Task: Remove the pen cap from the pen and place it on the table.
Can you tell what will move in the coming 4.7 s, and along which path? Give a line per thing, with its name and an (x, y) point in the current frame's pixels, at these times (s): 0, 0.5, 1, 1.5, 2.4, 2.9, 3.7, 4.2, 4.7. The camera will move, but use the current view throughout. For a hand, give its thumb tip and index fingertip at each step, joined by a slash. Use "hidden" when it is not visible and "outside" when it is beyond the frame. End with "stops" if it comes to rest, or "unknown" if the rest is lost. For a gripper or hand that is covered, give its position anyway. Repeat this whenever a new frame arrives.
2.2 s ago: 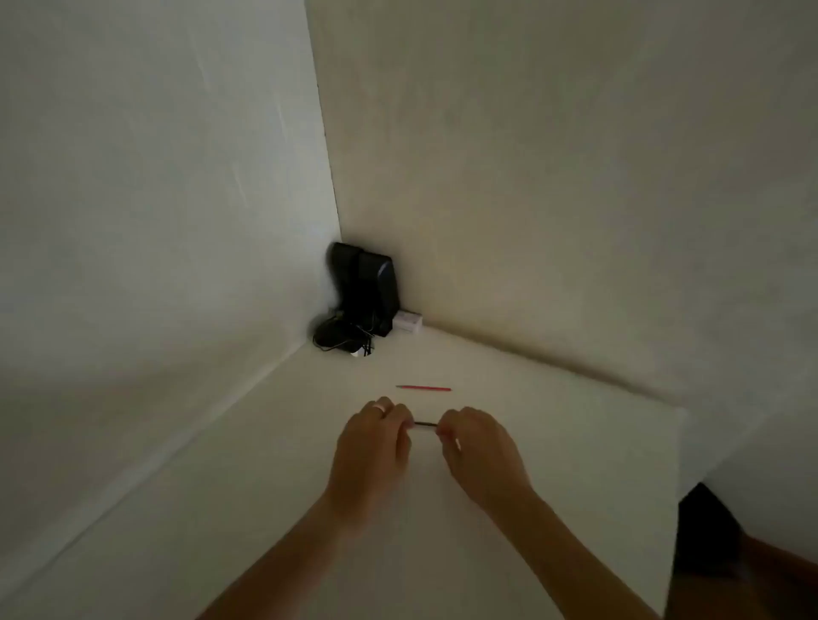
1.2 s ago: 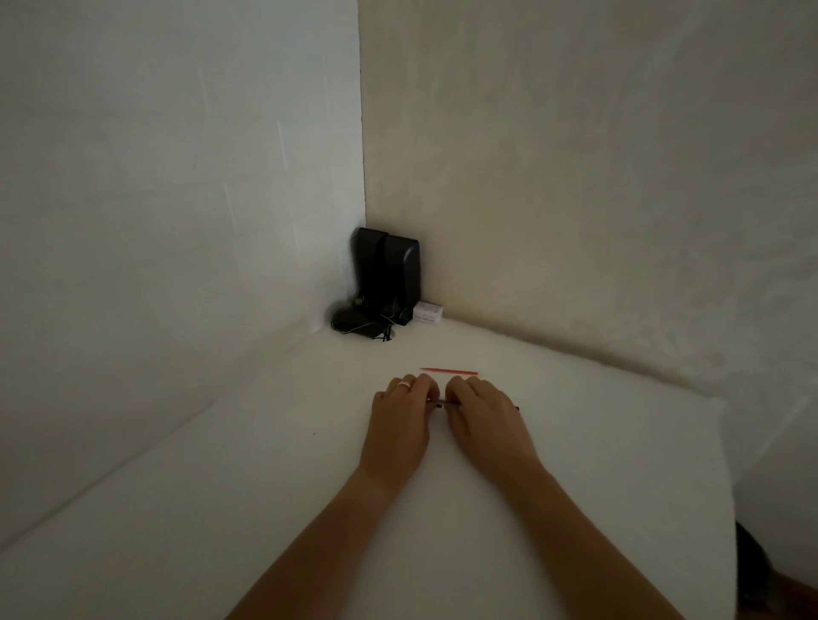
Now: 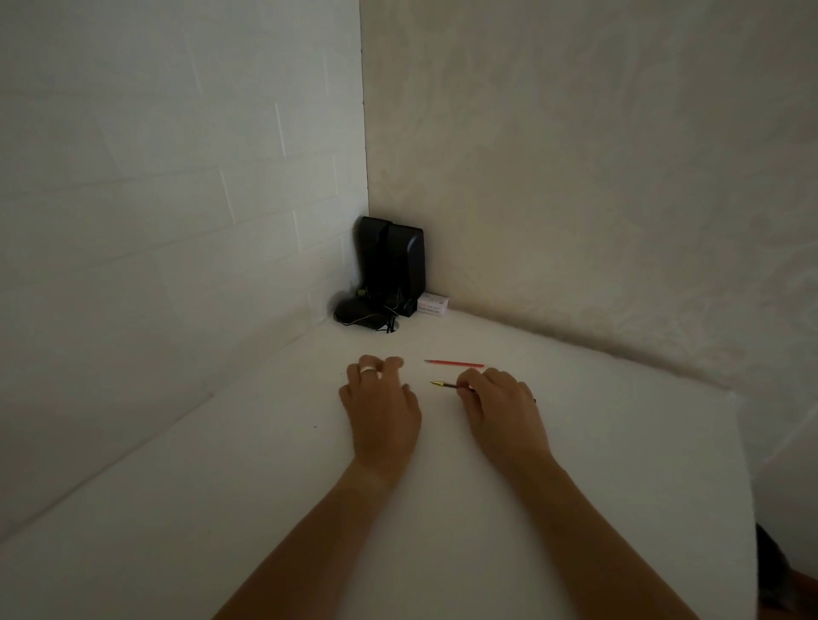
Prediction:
black pen barrel: (487, 392) (485, 395) (483, 394) (485, 396) (484, 400) (483, 399) (489, 402) (494, 401) (511, 419)
small gold pen tip: (437, 384) (436, 389) hidden hidden hidden (437, 388) (436, 386) (435, 385) (416, 372)
left hand: (403, 386)/(400, 362) (426, 385)/(435, 387) (418, 387)/(429, 395) (427, 384)/(432, 390) (430, 381)/(434, 384) (430, 381)/(435, 382) (430, 381)/(434, 384) (427, 379)/(432, 381) (412, 372)/(418, 371)

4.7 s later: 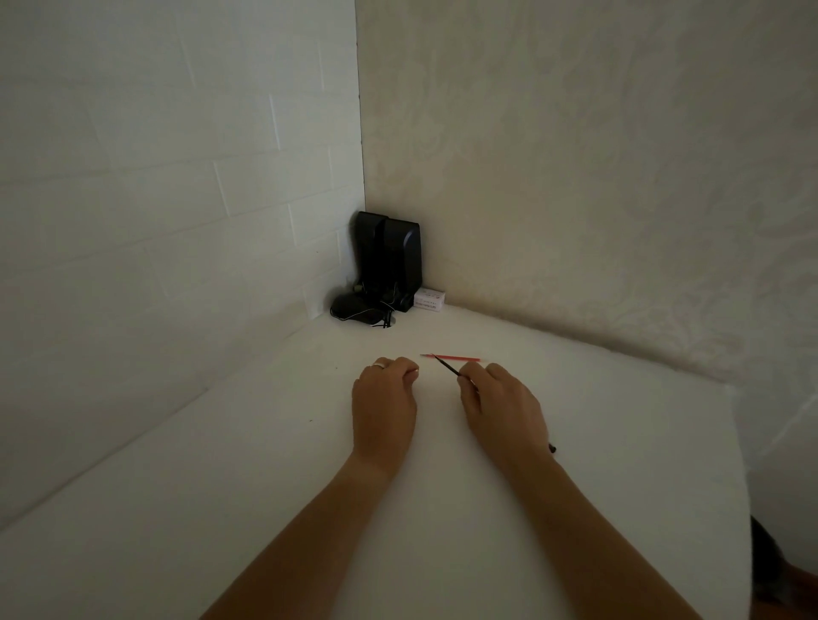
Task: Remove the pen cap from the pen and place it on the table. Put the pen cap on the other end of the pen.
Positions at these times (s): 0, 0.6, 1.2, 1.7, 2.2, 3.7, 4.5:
black pen barrel: (506, 412) (514, 396) (515, 399) (513, 399) (514, 400) (499, 397) (526, 400)
black pen refill: (454, 371) (450, 380) (449, 383) (447, 383) (449, 383) (443, 386) (433, 373)
small gold pen tip: (412, 365) (389, 348) (392, 356) (393, 362) stops
left hand: (407, 365)/(414, 365) (379, 349)/(387, 338) (381, 354)/(391, 351) (384, 356)/(392, 351) (397, 353)/(410, 354) (429, 384)/(438, 378) (400, 363)/(414, 365)
right hand: (466, 377)/(468, 384) (472, 381)/(466, 385) (469, 382)/(462, 387) (466, 383)/(461, 387) (467, 383)/(461, 386) (454, 390)/(449, 387) (486, 369)/(489, 371)

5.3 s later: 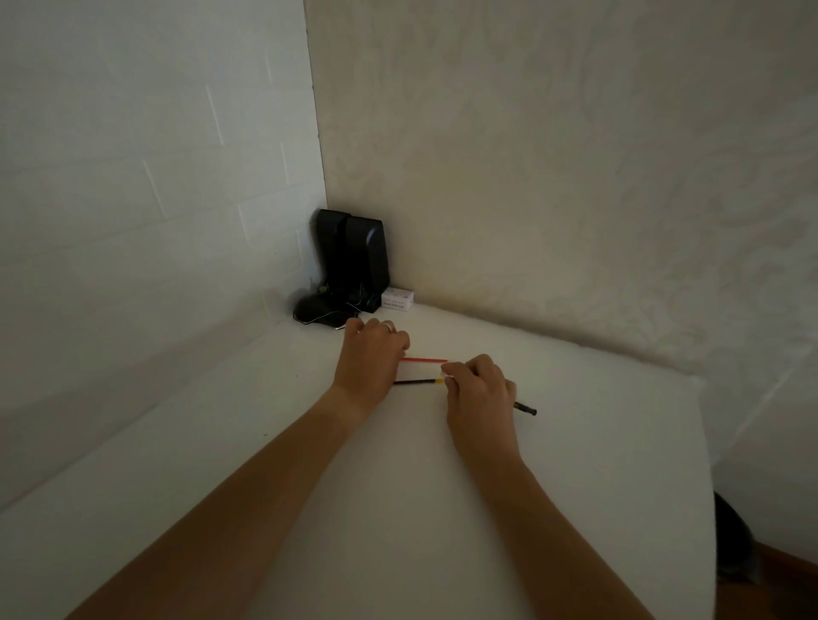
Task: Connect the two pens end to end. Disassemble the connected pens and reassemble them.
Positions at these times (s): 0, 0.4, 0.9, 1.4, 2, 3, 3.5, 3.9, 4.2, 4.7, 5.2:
black pen barrel: (492, 395) (493, 394) (488, 393) (481, 390) (457, 393) (454, 401) stops
red pen refill: (421, 359) (415, 355) (373, 382) (376, 385) (401, 398) (422, 399) (420, 400) (421, 398) (422, 400) (415, 401) (409, 398)
small gold pen tip: (346, 372) (346, 372) (346, 372) (346, 372) (346, 372) (346, 372) hidden hidden hidden (383, 400) (373, 395)
left hand: (392, 345)/(402, 343) (376, 349)/(391, 348) (330, 387)/(344, 374) (321, 394)/(344, 378) (392, 397)/(398, 391) (396, 392)/(395, 395) (358, 362)/(353, 352) (345, 353)/(360, 344) (363, 384)/(381, 373) (374, 393)/(391, 381) (366, 389)/(383, 376)
right hand: (456, 381)/(450, 371) (453, 381)/(455, 379) (453, 384)/(450, 385) (445, 387)/(442, 384) (418, 396)/(416, 394) (412, 398)/(413, 399) (418, 397)/(417, 399) stops

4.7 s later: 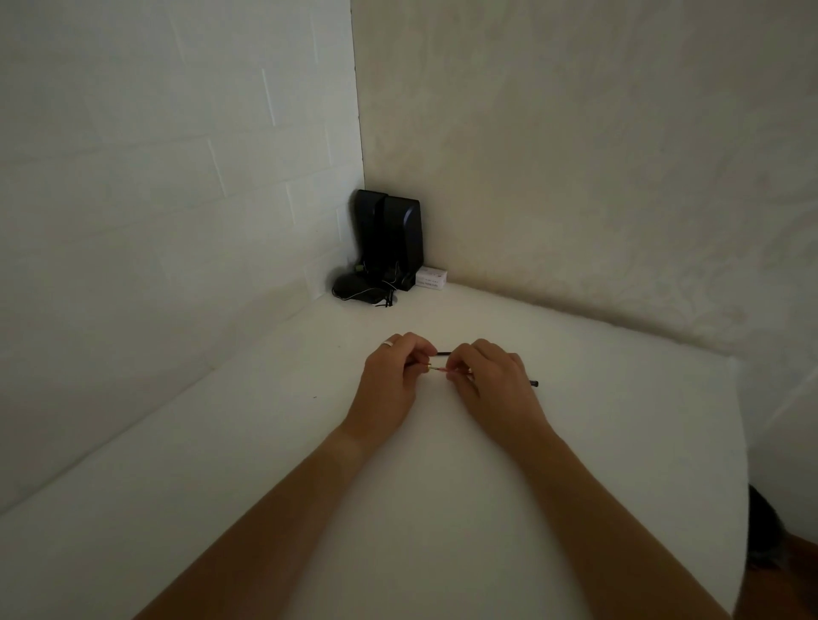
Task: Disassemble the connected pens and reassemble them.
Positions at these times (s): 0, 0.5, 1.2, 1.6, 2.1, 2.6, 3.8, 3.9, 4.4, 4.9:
left hand: (414, 363)/(430, 352) (406, 359)/(423, 347) (403, 356)/(421, 346) (421, 362)/(439, 352) (431, 364)/(439, 353) stops

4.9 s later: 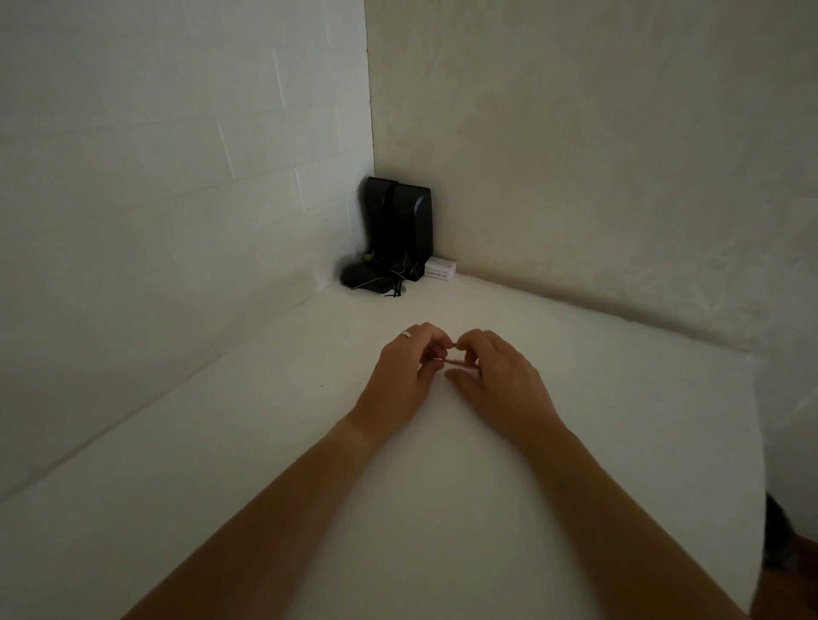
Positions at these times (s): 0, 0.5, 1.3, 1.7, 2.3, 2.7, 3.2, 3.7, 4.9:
black pen cap: hidden hidden hidden hidden hidden hidden (400, 355) (422, 359) (435, 360)
left hand: (436, 358)/(448, 344) (434, 357)/(446, 343) (435, 358)/(447, 344) (435, 358)/(445, 344) (433, 353)/(434, 360) (403, 348)/(398, 321) (393, 354)/(395, 348) (404, 356)/(421, 346) (419, 352)/(437, 351)
right hand: (456, 366)/(460, 352) (460, 361)/(464, 360) (460, 358)/(463, 360) (459, 357)/(464, 361) (459, 357)/(461, 360) (472, 350)/(474, 356) (471, 355)/(470, 356) (469, 358)/(468, 357) (464, 361)/(461, 358)

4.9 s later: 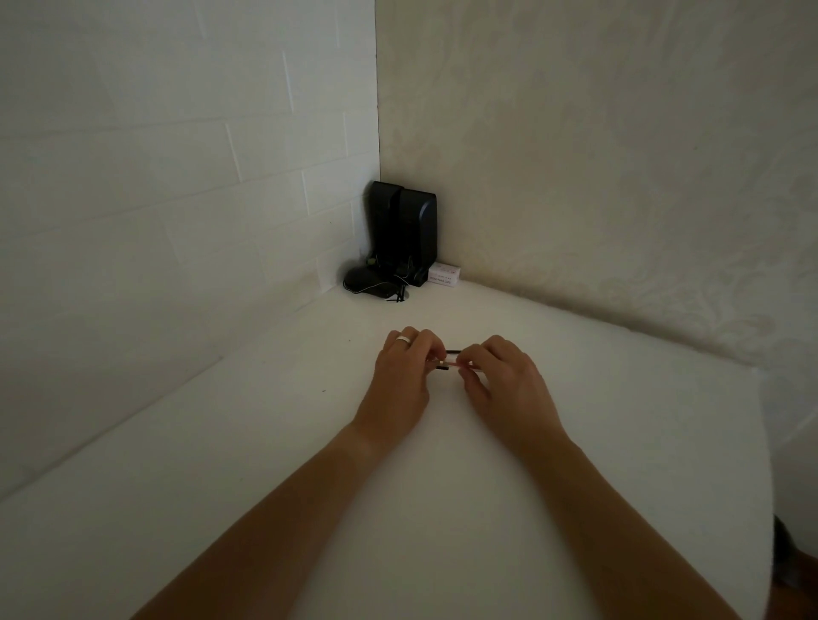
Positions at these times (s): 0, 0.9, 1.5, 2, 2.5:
black pen barrel: (501, 371) (506, 373) (502, 370) (514, 371) (518, 373)
black pen cap: (438, 367) (441, 369) (438, 364) (421, 367) (423, 370)
left hand: (422, 358)/(441, 357) (428, 362)/(436, 359) (426, 355)/(432, 354) (406, 361)/(413, 357) (407, 357)/(411, 357)
right hand: (468, 368)/(465, 365) (472, 367)/(477, 367) (469, 361)/(468, 362) (489, 371)/(486, 369) (496, 369)/(485, 366)

